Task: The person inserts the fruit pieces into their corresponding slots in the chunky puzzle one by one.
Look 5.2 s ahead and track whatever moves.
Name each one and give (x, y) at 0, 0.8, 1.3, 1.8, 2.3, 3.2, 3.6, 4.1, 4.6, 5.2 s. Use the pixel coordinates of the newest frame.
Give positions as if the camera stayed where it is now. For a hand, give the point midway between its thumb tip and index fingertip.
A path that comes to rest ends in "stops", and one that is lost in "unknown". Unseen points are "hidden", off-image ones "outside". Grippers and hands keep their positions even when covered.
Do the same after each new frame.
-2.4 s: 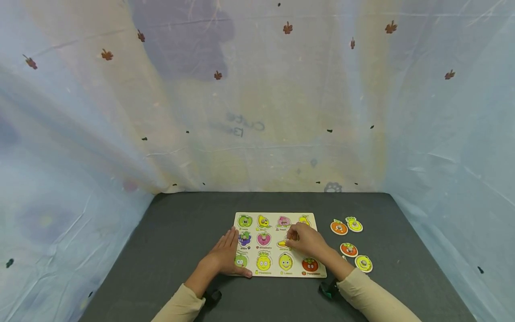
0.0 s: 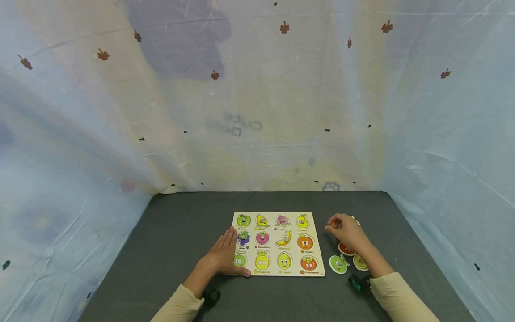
orange fruit puzzle piece: hidden (336, 226) (336, 226) (335, 227) (331, 227) (318, 233) (312, 236) (307, 241) stops
right hand: (325, 229) (335, 227) (336, 228) (335, 229) (330, 229) (316, 235) (312, 238) (307, 242) stops

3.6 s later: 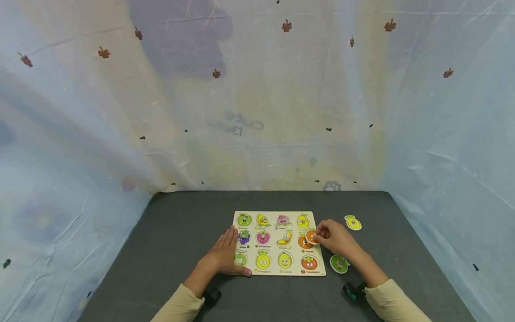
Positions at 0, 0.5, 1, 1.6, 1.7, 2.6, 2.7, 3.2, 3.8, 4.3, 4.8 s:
right hand: (312, 238) (307, 242) (305, 243) (305, 244) (305, 244) (304, 244) (304, 243) (307, 246) (318, 248) (328, 253) (331, 259)

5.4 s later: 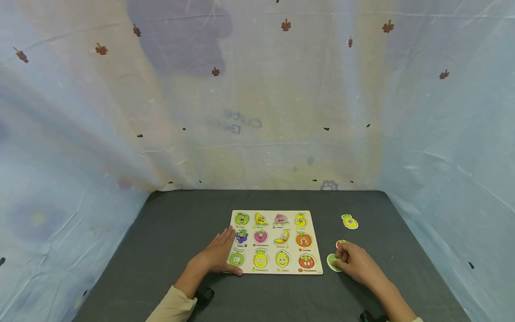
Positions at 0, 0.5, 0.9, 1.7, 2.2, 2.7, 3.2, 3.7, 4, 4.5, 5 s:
round green fruit puzzle piece: (336, 262) (336, 262) (336, 258) (321, 245) (308, 243) (291, 242) (278, 244) (265, 247) (260, 249) (248, 252) (241, 255)
right hand: (331, 263) (334, 264) (334, 260) (319, 246) (305, 245) (289, 244) (275, 246) (263, 249) (257, 251) (245, 253) (239, 255)

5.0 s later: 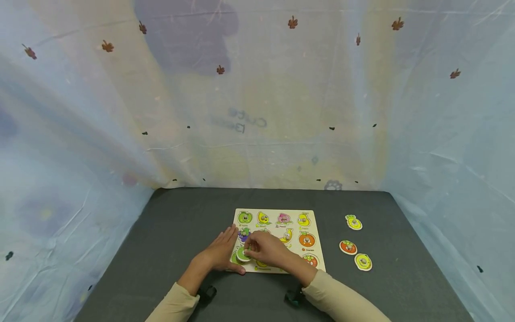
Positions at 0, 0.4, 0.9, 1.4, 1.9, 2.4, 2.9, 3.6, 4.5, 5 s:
right hand: (242, 254) (238, 256) (237, 257) (237, 257) (237, 258) (239, 258) (247, 256) (265, 247) (300, 236) (315, 231)

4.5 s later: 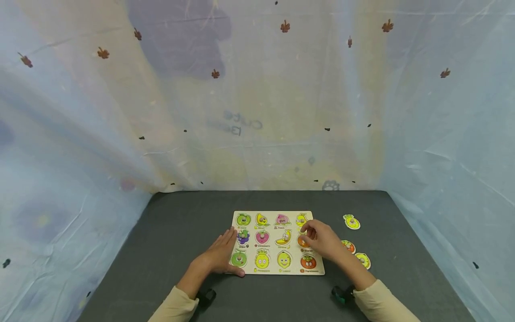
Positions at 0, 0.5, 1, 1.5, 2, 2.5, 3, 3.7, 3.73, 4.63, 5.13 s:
right hand: (298, 237) (313, 231) (326, 227) (339, 223) (347, 221) (350, 223) (351, 223) (351, 223) (351, 223) (348, 224) (342, 222)

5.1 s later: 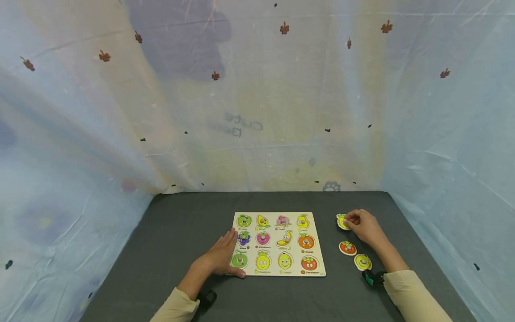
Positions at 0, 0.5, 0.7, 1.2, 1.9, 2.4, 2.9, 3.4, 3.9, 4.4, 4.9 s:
yellow pineapple puzzle piece: (344, 222) (336, 223) (332, 224) (323, 228) (309, 236) (299, 241) (288, 247) (279, 252) (274, 255) (269, 258) (265, 260)
right hand: (343, 223) (335, 225) (331, 226) (321, 230) (306, 237) (296, 243) (285, 249) (276, 254) (272, 256) (266, 259) (263, 259)

